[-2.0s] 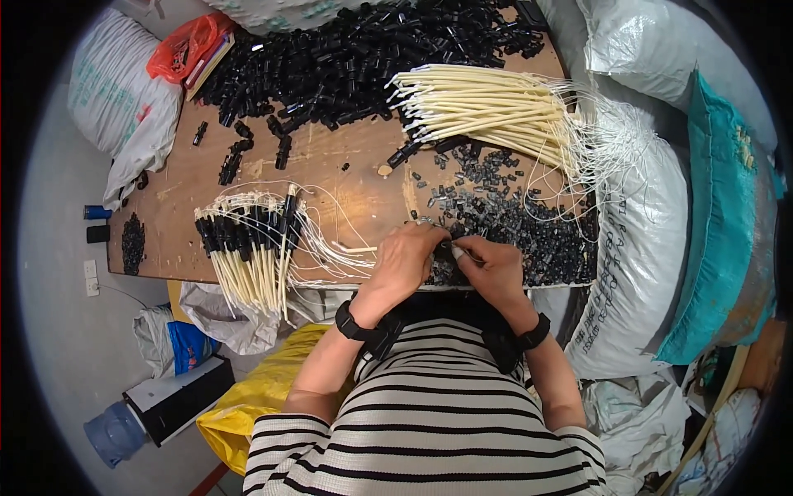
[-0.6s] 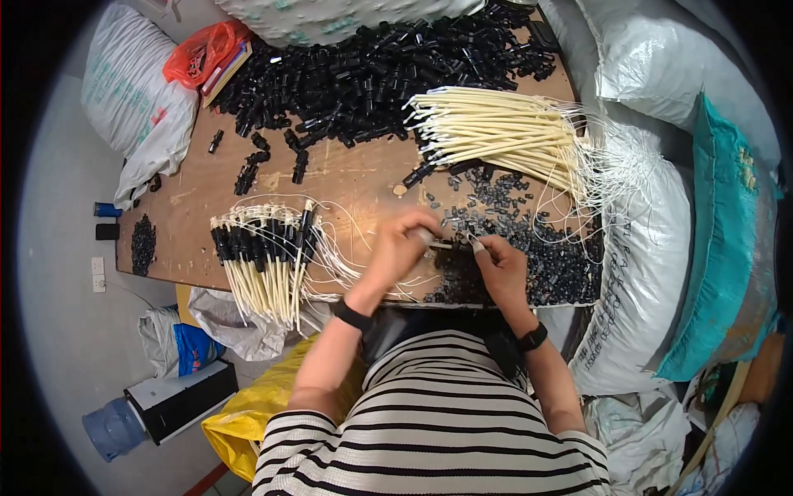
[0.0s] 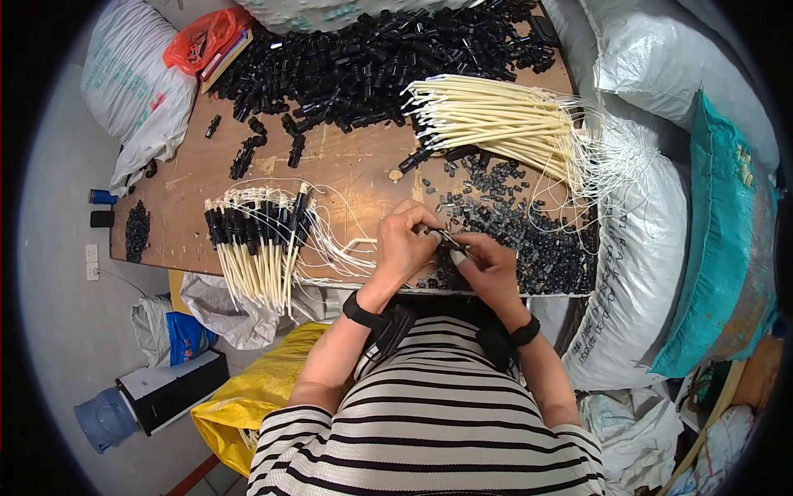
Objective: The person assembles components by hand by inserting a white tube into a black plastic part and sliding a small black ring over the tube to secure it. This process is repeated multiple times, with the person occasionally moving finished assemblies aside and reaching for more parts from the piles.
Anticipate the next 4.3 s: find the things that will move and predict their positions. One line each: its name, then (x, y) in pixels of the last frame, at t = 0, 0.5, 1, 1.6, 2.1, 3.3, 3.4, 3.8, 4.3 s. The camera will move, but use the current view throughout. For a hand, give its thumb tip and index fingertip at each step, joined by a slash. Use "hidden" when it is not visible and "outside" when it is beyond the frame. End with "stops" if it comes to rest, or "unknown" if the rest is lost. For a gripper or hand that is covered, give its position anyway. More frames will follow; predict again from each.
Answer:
cream tube with white string: (444, 238) (366, 246) (391, 229) hidden hidden hidden hidden hidden hidden
black plastic connector: (428, 232) (436, 243) (388, 230) hidden hidden hidden hidden hidden hidden
cream tube with white string: hidden hidden hidden hidden hidden (469, 217) (520, 202) (453, 239) (474, 252)
black plastic connector: hidden hidden hidden hidden (433, 120) (403, 211) (366, 194) (417, 222) (457, 261)
left hand: (431, 234)/(437, 218) (429, 251)/(440, 234) (381, 232)/(377, 227) (416, 177)/(415, 167) (424, 131)/(439, 116) (396, 219)/(411, 200) (366, 203)/(372, 181) (409, 232)/(425, 210) (434, 260)/(449, 241)
right hand: (461, 252)/(460, 240) (467, 262)/(454, 240) (439, 230)/(440, 223) (492, 196)/(495, 187) (502, 154)/(509, 154) (502, 255)/(497, 237) (533, 242)/(531, 224) (487, 270)/(476, 247) (489, 252)/(491, 243)

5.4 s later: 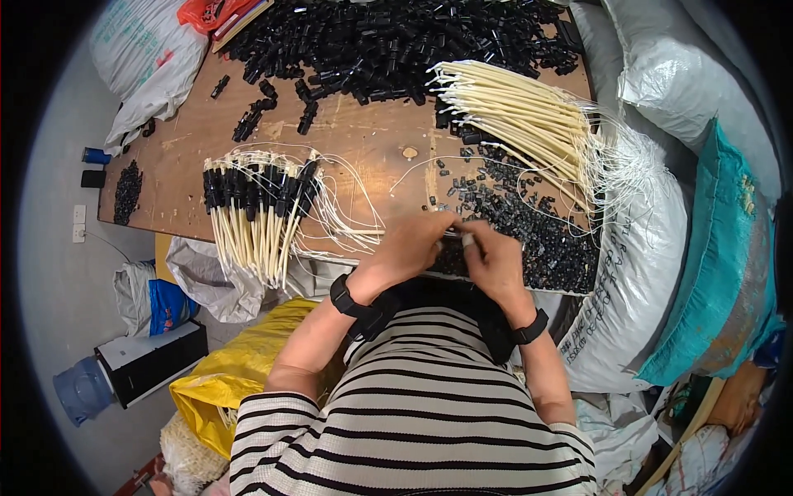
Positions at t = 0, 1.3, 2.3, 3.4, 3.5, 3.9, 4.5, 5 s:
cream tube with white string: (379, 232) (390, 250) (460, 229) hidden hidden hidden hidden hidden
black plastic connector: hidden hidden hidden hidden hidden hidden (375, 135) (393, 147)
left hand: (437, 246)/(457, 226) (456, 245)/(474, 234) (438, 223)/(449, 210) (284, 191)/(268, 166) (293, 186)/(276, 148) (370, 108)/(372, 76) (368, 147)/(382, 109) (383, 168)/(386, 160)
right hand: (468, 242)/(462, 227) (469, 239)/(465, 235) (474, 241)/(475, 231) (438, 222)/(441, 206) (438, 216)/(442, 199) (517, 171)/(518, 164) (577, 210)/(587, 216) (551, 191)/(555, 182)

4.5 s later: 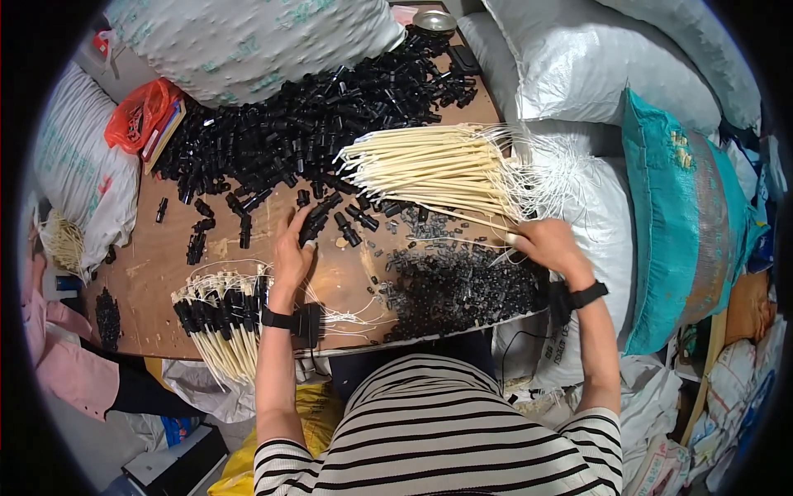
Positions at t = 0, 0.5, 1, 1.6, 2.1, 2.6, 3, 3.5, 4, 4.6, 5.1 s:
cream tube with white string: hidden hidden (416, 241) (430, 276) (392, 256) (392, 267) (393, 281) (391, 291) (373, 322) (399, 287) (396, 286)
black plastic connector: (309, 231) (327, 237) (353, 256) (383, 282) (381, 274) (379, 284) (383, 289) (385, 297) hidden hidden hidden
left hand: (306, 243)/(307, 205) (325, 259)/(325, 250) (353, 261)/(355, 244) (381, 282)/(391, 271) (384, 285)/(386, 275) (385, 294)/(386, 280) (373, 299)/(384, 280) (384, 306)/(394, 284) (350, 311)/(351, 292) (384, 295)/(389, 284) (389, 290)/(394, 279)
right hand: (511, 238)/(524, 238) (482, 229)/(483, 219) (448, 264)/(444, 255) (448, 284)/(437, 253) (403, 309)/(397, 290) (408, 304)/(404, 294) (411, 290)/(406, 280) (410, 302)/(401, 289) (412, 305)/(408, 298) (412, 288)/(412, 286) (405, 292)/(407, 288)

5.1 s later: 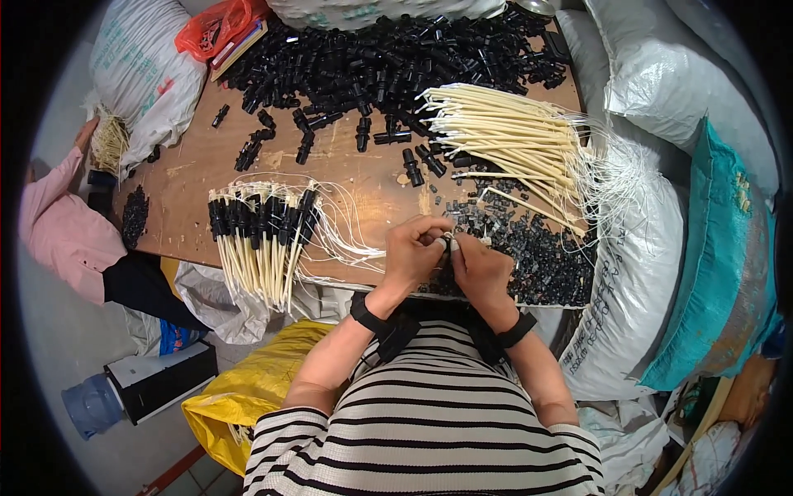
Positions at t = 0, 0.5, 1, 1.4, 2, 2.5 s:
cream tube with white string: (447, 237) (442, 240) (442, 240) (443, 241) (452, 244) (376, 213)
black plastic connector: hidden hidden (433, 236) (434, 237) (435, 245) (365, 222)
left hand: (438, 240)/(448, 229) (435, 236)/(443, 227) (438, 237)/(446, 230) (439, 236)/(445, 231) (433, 257)/(444, 237) (357, 229)/(357, 214)
right hand: (455, 245)/(458, 242) (454, 257)/(452, 245) (457, 256)/(453, 245) (456, 264)/(454, 250) (476, 263)/(457, 244) (457, 217)/(458, 213)

